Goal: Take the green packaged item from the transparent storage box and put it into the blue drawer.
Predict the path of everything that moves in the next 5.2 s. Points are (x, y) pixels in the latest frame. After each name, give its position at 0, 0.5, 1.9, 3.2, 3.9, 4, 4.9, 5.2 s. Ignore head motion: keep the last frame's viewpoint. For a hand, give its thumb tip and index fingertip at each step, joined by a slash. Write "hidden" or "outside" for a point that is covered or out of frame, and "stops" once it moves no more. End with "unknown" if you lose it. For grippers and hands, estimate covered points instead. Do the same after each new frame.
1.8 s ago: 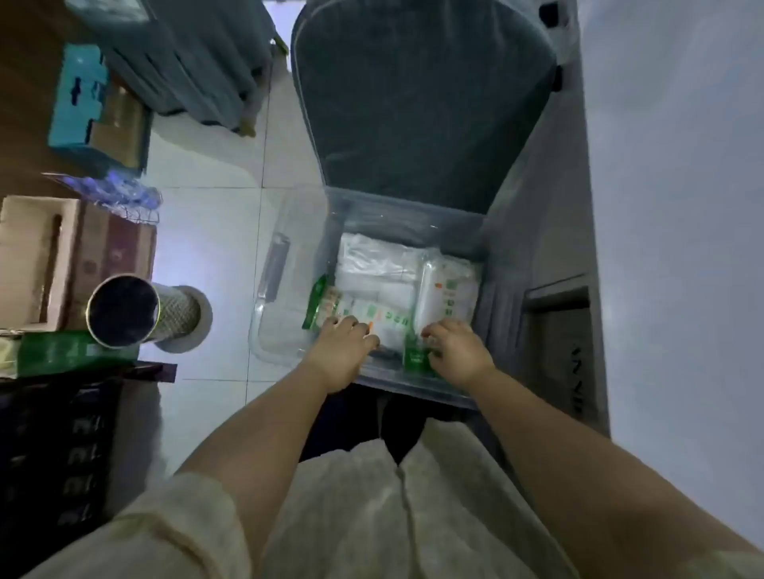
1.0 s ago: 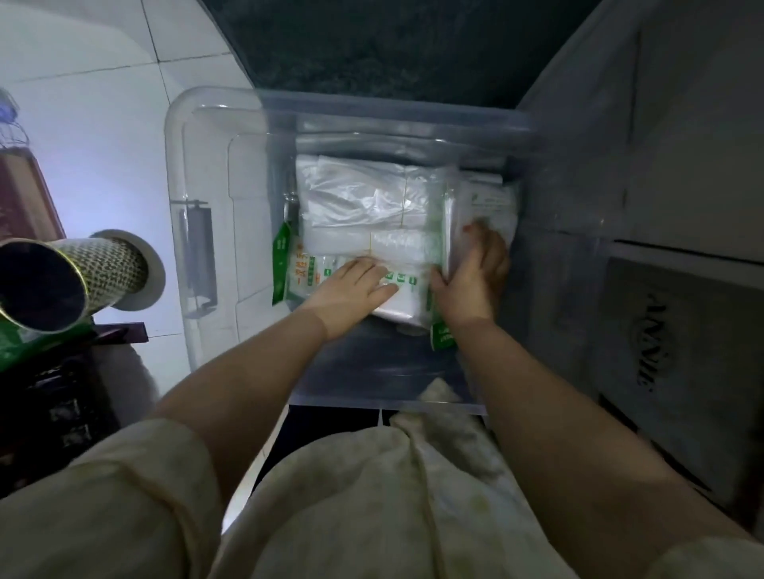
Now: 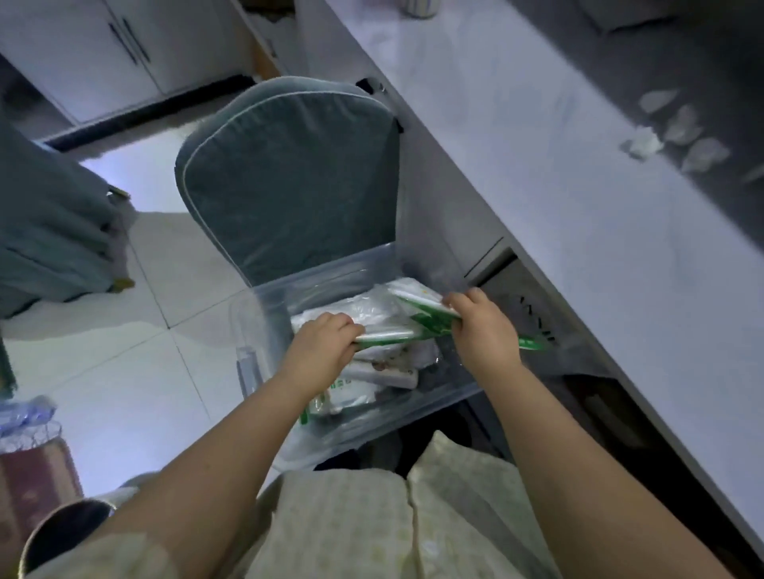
green and white packet: (380, 338) (514, 440) hidden outside outside outside outside outside
green and white packet: (444, 312) (587, 457) hidden outside outside outside outside outside
left hand: (354, 347)/(359, 332) (480, 430)/(495, 417) unknown
right hand: (463, 319)/(448, 301) (616, 507)/(610, 470) unknown

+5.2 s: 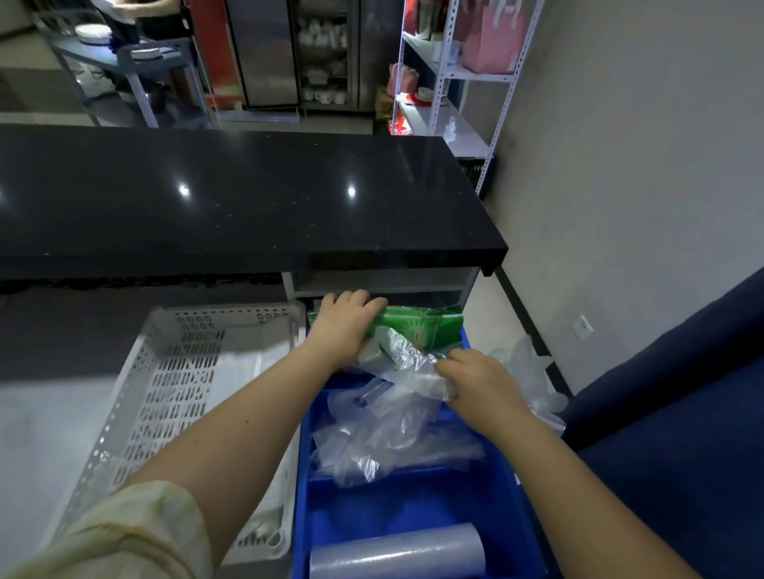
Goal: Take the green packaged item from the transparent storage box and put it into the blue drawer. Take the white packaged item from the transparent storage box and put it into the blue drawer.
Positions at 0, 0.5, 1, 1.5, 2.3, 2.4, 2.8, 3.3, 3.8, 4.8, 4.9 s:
green and white packet: (408, 332) (384, 324) (384, 324) (384, 324) (384, 324) (384, 324) hidden hidden hidden hidden hidden
green and white packet: (414, 314) (391, 303) (391, 303) (391, 303) (391, 303) (391, 303) hidden hidden hidden hidden hidden
loose clear plastic gloves: (418, 388) (383, 358) (392, 364) (384, 358) (419, 365) (419, 365) (419, 365) hidden hidden hidden hidden
left hand: (361, 332)/(381, 298) (365, 362)/(368, 334) (364, 369)/(379, 365) (366, 368)/(364, 362) (279, 426)/(264, 402) (223, 476)/(201, 450) outside unknown
right hand: (457, 398)/(448, 385) (392, 359)/(382, 348) (411, 371)/(405, 370) (394, 368)/(398, 376) (324, 413)/(302, 400) (275, 446)/(242, 436) outside unknown

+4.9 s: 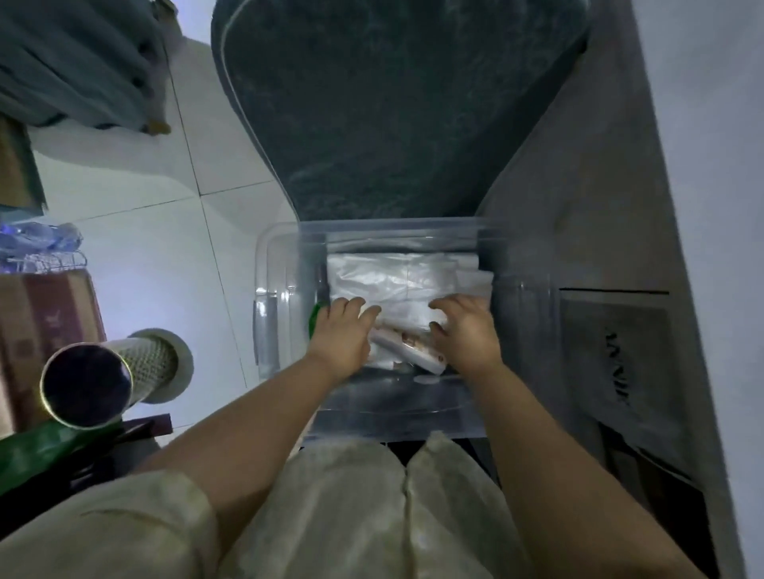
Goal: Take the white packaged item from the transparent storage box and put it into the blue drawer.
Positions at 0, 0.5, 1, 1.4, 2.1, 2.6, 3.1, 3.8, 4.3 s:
banded bundle of glossy white bags: (392, 277) (399, 279) (387, 303) (389, 302) (388, 290) (398, 281) (382, 309) outside outside
left hand: (361, 340)/(375, 304) (383, 305)/(392, 262) (354, 330)/(380, 294) (356, 319)/(383, 280) (366, 301)/(370, 283) (369, 296)/(383, 274) (371, 338)/(375, 304) outside outside
right hand: (434, 326)/(433, 307) (434, 306)/(431, 290) (434, 328)/(429, 312) (431, 321)/(424, 307) (415, 306)/(405, 280) (418, 298)/(411, 274) (436, 350)/(441, 320) outside outside

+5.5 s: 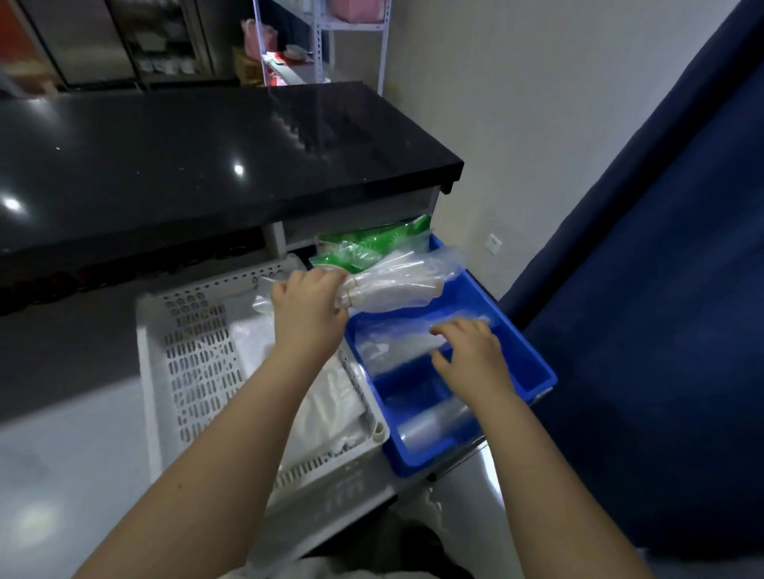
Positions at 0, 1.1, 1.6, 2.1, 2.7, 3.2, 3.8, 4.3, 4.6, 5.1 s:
crumpled clear plastic bags: (409, 340) (409, 347) (434, 324) (512, 310) (537, 303) (516, 304) (429, 332) (434, 327) (424, 326) (420, 331)
banded bundle of glossy white bags: (356, 290) (392, 264) (415, 262) (459, 282) (459, 313) (446, 323) stops
left hand: (337, 304)/(343, 273) (351, 302)/(344, 273) (364, 290)/(361, 259) (415, 304)/(421, 272) (430, 325)/(435, 301) (410, 327)/(413, 297) (407, 322)/(391, 304) (408, 323)/(399, 313) (401, 332)/(394, 331) (393, 330)/(382, 310)
right hand: (435, 350)/(434, 329) (425, 340)/(417, 340) (444, 320)/(445, 316) (519, 309)/(514, 300) (538, 309)/(537, 300) (515, 310)/(523, 302) (422, 338)/(412, 336) (421, 325)/(409, 323) (432, 334)/(420, 327) (419, 317)/(410, 307)

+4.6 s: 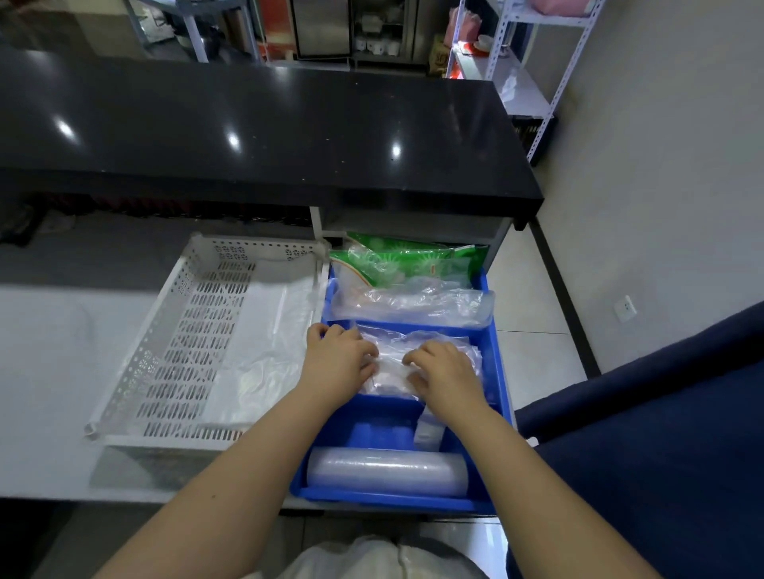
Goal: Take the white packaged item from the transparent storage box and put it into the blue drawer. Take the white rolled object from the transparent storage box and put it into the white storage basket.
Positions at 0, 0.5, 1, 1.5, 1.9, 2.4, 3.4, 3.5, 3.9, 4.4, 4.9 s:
left hand: (377, 357)/(375, 352) (366, 351)/(368, 326) (400, 376)/(414, 362) (399, 365)/(413, 354) (398, 367)/(397, 349) (367, 347)/(364, 323) outside outside outside outside outside
right hand: (412, 374)/(404, 361) (401, 350)/(396, 336) (437, 416)/(439, 392) (432, 388)/(435, 386) (416, 360)/(416, 339) (383, 335)/(384, 320) outside outside outside outside outside

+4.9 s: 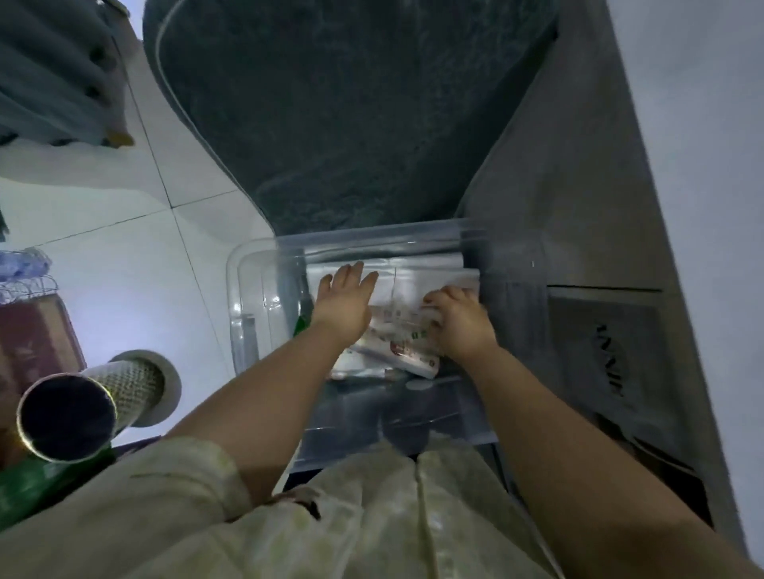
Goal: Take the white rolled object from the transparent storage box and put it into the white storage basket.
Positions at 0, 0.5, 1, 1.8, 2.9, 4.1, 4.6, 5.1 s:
rolled white bag bundles: (395, 283) (395, 291) (392, 315) (382, 418) outside outside outside outside
left hand: (363, 307)/(370, 269) (388, 298)/(375, 268) (393, 321)/(389, 298) (368, 433)/(387, 402) outside outside outside outside
right hand: (434, 323)/(427, 299) (432, 306)/(426, 293) (454, 340)/(443, 323) (450, 508)/(451, 478) outside outside outside outside

